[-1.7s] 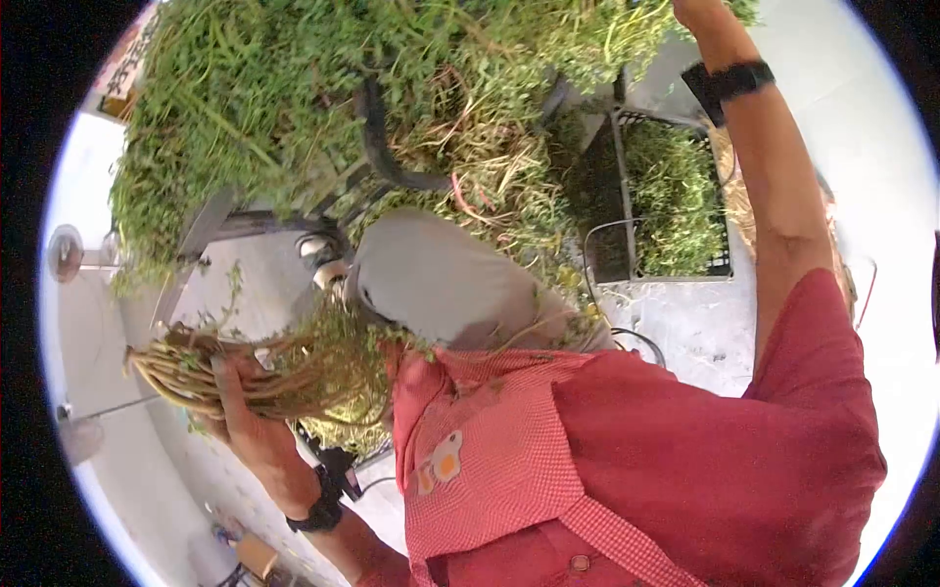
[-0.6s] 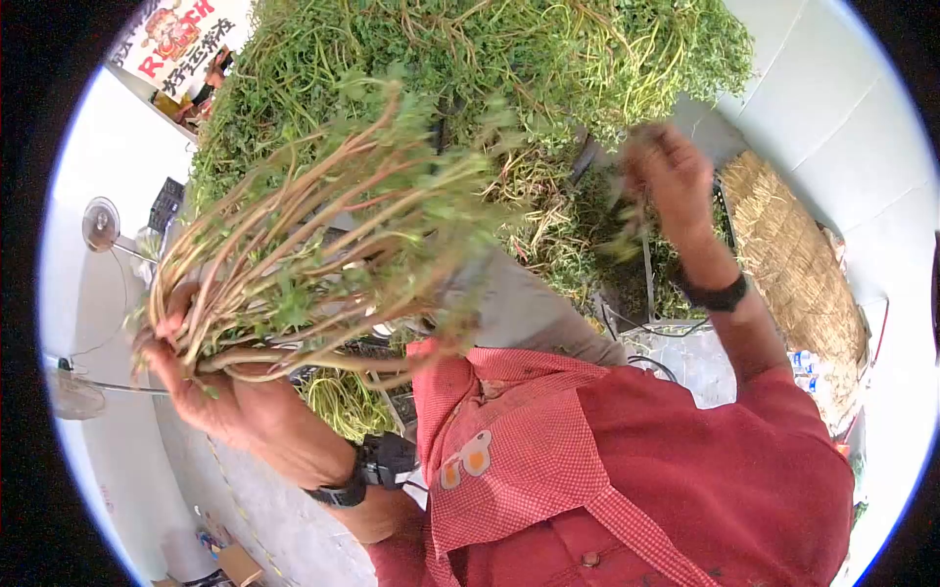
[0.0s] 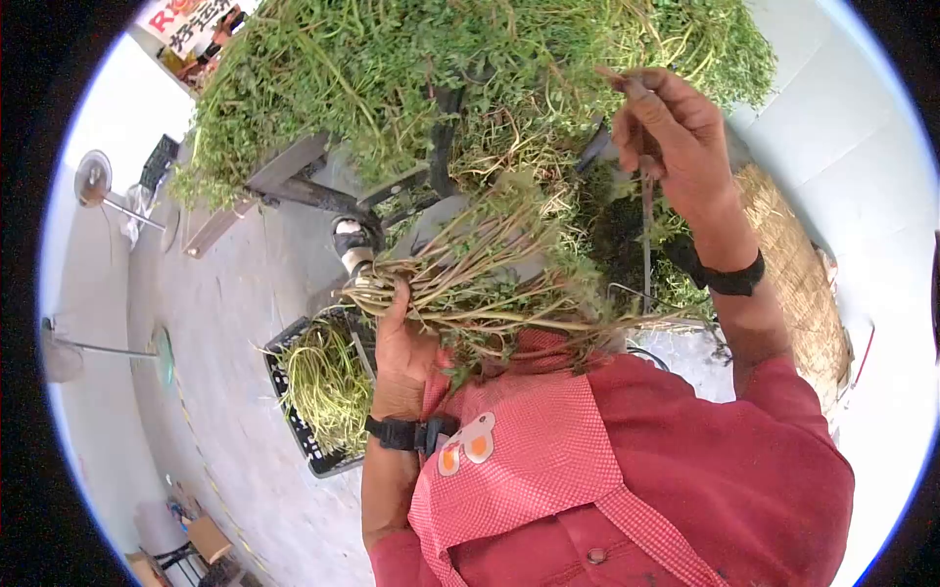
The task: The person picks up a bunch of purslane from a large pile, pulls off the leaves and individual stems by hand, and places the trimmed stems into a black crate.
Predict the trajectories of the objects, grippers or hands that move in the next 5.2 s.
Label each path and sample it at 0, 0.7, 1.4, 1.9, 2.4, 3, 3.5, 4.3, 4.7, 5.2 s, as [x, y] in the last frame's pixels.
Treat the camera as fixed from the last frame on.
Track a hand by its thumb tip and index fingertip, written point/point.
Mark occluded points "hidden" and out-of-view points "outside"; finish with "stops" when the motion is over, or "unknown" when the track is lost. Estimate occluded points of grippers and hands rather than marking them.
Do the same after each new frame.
bunch of purslane: [492, 279] [460, 315] [495, 281] [498, 270] [518, 272] [507, 269] [504, 284] [489, 289] [478, 297] [487, 276]
reddish purslane stem: hidden hidden [427, 327] [416, 371] [414, 350] [415, 321] [421, 330] [390, 325] [344, 383] [411, 318]
left hand: [400, 283]/[415, 269] [390, 336]/[396, 325] [369, 313]/[383, 295] [343, 337]/[367, 310] [339, 315]/[365, 300] [361, 303]/[378, 289] [363, 310]/[383, 296] [320, 330]/[341, 303] [244, 382]/[263, 350] [313, 266]/[325, 254]
right hand: [634, 88]/[610, 94] [428, 275]/[417, 272] [422, 306]/[412, 299] [435, 308]/[410, 303] [444, 313]/[441, 305] [438, 334]/[432, 317] [446, 288]/[443, 292] [444, 297]/[444, 292] [463, 247]/[448, 256] [459, 329]/[425, 320]

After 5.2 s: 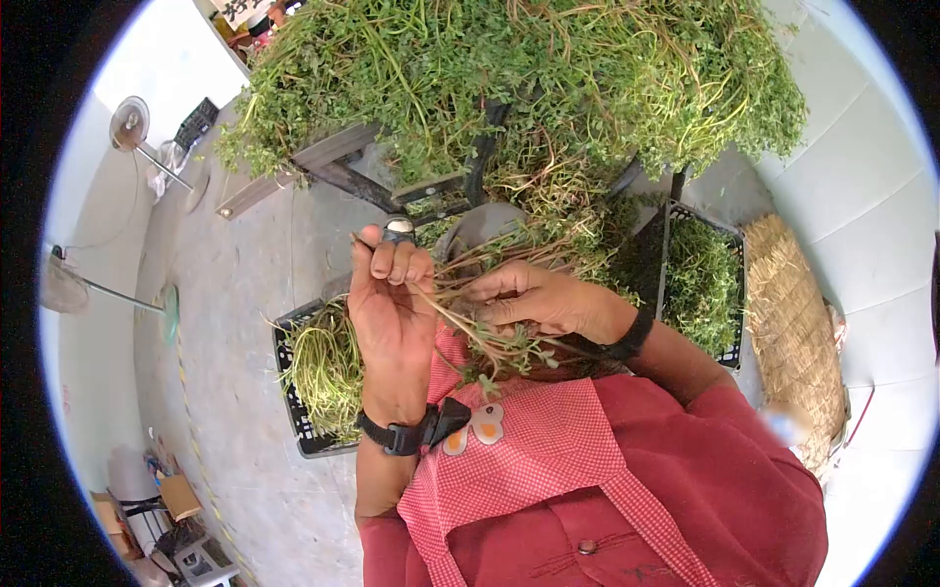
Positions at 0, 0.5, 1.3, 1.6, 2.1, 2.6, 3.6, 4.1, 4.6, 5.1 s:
bunch of purslane: [514, 279] [498, 300] [531, 293] [512, 298] [522, 289] [498, 296] [505, 306] stops
reddish purslane stem: [438, 305] [403, 303] [438, 293] [405, 287] [427, 301] [407, 316] [440, 359] [379, 348] [373, 357] [361, 337]
green purslane stem: hidden hidden hidden hidden hidden hidden hidden [368, 293] [403, 313] [398, 296]
left hand: [354, 242]/[369, 232] [295, 254]/[316, 244] [391, 253]/[424, 266] [320, 251]/[349, 269] [346, 251]/[374, 289] [317, 283]/[361, 327] [428, 337]/[429, 342] [366, 327]/[367, 322] [373, 328]/[384, 327] [344, 313]/[387, 306]
right hand: [482, 322]/[450, 310] [494, 305]/[477, 293] [478, 281]/[477, 287] [480, 267]/[470, 279] [472, 303]/[477, 317] [469, 304]/[462, 310] [548, 242]/[529, 240] [407, 295]/[394, 281] [427, 312]/[409, 281] [439, 297]/[449, 283]

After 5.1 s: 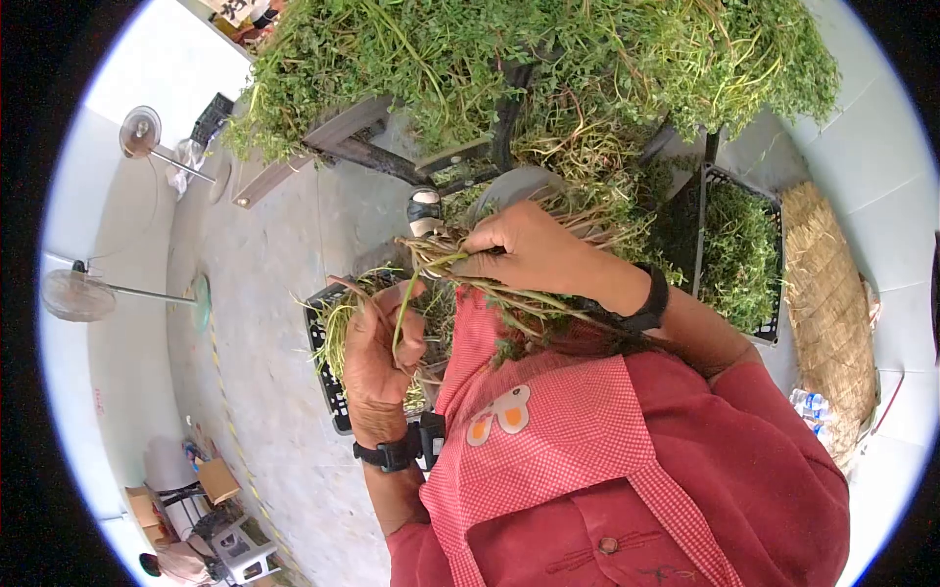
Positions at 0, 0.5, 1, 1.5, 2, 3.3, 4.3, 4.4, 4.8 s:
reddish purslane stem: [382, 320] [370, 311] [391, 330] [317, 350] [391, 270] [394, 279] [372, 282] [373, 282] [384, 288]
green purslane stem: [419, 274] [421, 277] [427, 232] [494, 166] [457, 232] [432, 253] [405, 262] [406, 261] [399, 267]
left hand: [361, 297]/[408, 285] [368, 281]/[386, 262] [367, 299]/[409, 283] [293, 316]/[304, 328] [432, 259]/[446, 242] [425, 258]/[434, 258] [384, 250]/[399, 250] [384, 247]/[397, 247] [408, 258]/[423, 268]
right hand: [462, 274]/[474, 258] [465, 287]/[465, 268] [475, 243]/[478, 253] [521, 178]/[511, 199] [485, 252]/[485, 282] [481, 249]/[476, 261] [478, 305]/[466, 287] [481, 301]/[472, 287] [503, 201]/[504, 210]

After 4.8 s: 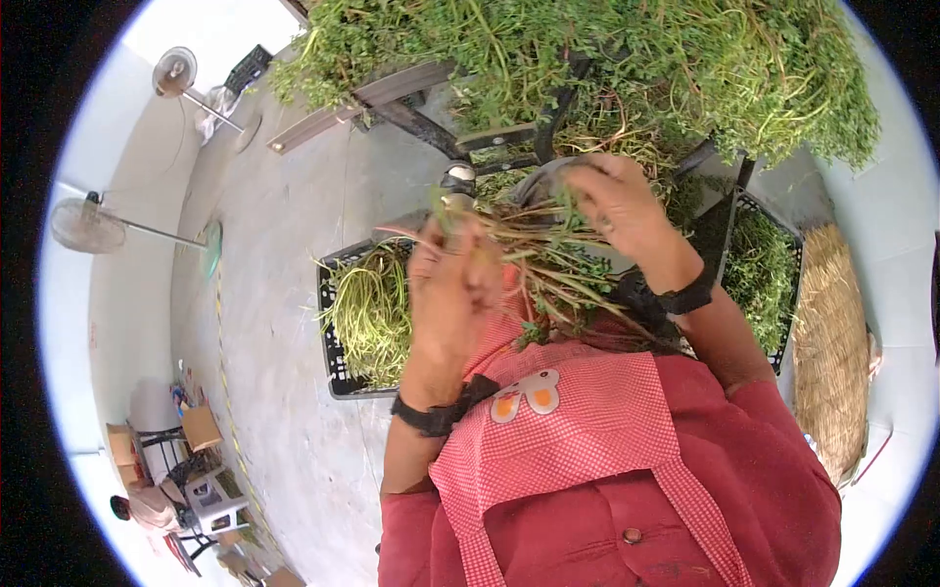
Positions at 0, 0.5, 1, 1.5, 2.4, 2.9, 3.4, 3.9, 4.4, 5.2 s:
bunch of purslane: [555, 264] [555, 264] [555, 264] [585, 258] [602, 252] [587, 269] [592, 280] [622, 294] stops
reddish purslane stem: [433, 247] [336, 279] hidden hidden hidden hidden hidden hidden hidden hidden
green purslane stem: [452, 227] [350, 276] hidden hidden hidden hidden hidden hidden hidden hidden
branching purslane plant: hidden hidden hidden hidden [523, 277] [526, 318] [380, 341] [439, 221] [464, 191] [309, 300]
left hand: [464, 220]/[478, 232] [305, 269]/[317, 273] [335, 300]/[319, 303] [476, 217]/[473, 198] [455, 267]/[447, 230] [436, 285]/[456, 290] [208, 295]/[235, 264] [352, 179]/[345, 144] [421, 132]/[421, 108] [197, 233]/[216, 229]
right hand: [559, 184]/[557, 194] [586, 156]/[571, 167] [595, 157]/[583, 165] [666, 147]/[645, 156] [627, 200]/[609, 168] [560, 255]/[526, 237] [552, 251]/[522, 229] [476, 214]/[458, 163] [474, 175]/[459, 172] [550, 175]/[541, 147]

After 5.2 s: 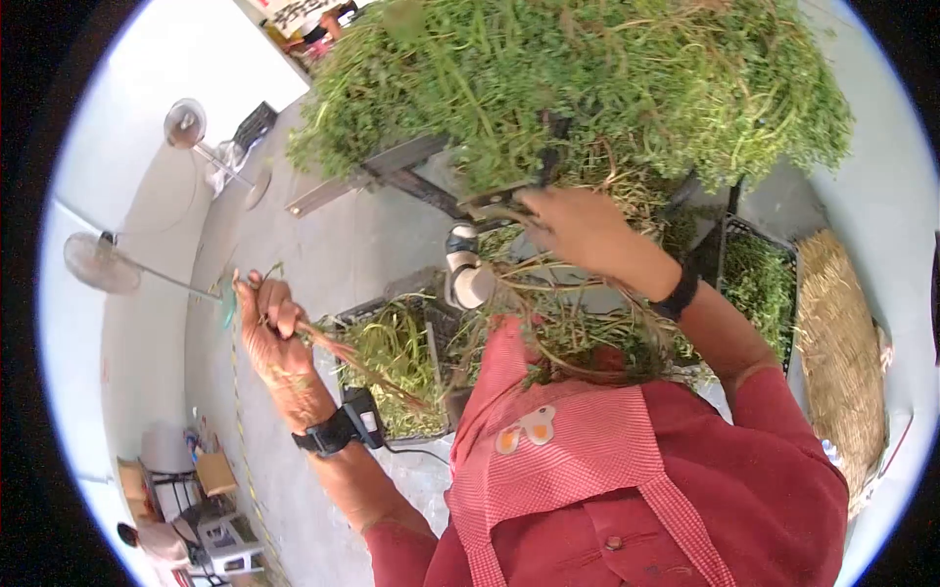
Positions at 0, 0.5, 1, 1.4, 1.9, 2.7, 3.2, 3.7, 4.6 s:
bunch of purslane: [580, 316] [558, 319] [567, 327] stops
branching purslane plant: [335, 349] [359, 346] [419, 332] [438, 322] [420, 332] [457, 306] [476, 302] [474, 291] [451, 301]
left hand: [234, 287]/[252, 285] [291, 279]/[309, 244] [428, 294]/[438, 239] [428, 287]/[438, 278] [374, 278]/[396, 270] [443, 272]/[453, 251] [462, 294]/[460, 275] [464, 284]/[471, 262] [457, 281]/[464, 281]
right hand: [535, 233]/[526, 209] [522, 283]/[516, 261] [474, 318]/[462, 282] [506, 305]/[505, 314] [506, 275]/[490, 287] [479, 326]/[489, 307] [494, 294]/[488, 303] [481, 312]/[474, 300] [492, 289]/[504, 309]

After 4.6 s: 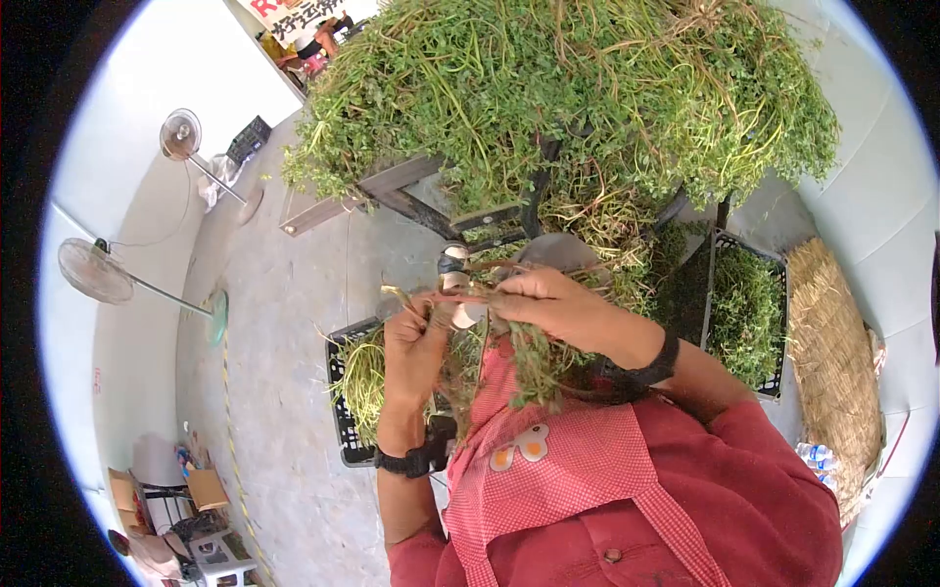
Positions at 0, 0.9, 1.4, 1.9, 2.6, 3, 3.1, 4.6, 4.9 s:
branching purslane plant: [448, 323] [438, 321] [431, 311] [443, 321] [417, 353] [428, 353] [432, 351] [441, 339] [459, 339]
thin purslane sprigs: hidden hidden hidden hidden [512, 251] [503, 291] [495, 298] [501, 293] [502, 290]
left hand: [453, 303]/[460, 303] [415, 280]/[437, 281] [392, 274]/[429, 265] [420, 280]/[456, 267] [385, 288]/[413, 314] [359, 279]/[385, 296] [360, 279]/[387, 296] [386, 295]/[422, 299] [403, 292]/[436, 319]
right hand: [488, 311]/[500, 330] [447, 307]/[455, 322] [484, 249]/[481, 258] [461, 318]/[476, 303] [500, 245]/[502, 254] [492, 306]/[488, 309] [476, 326]/[461, 326] [486, 323]/[485, 329] [488, 310]/[496, 318]

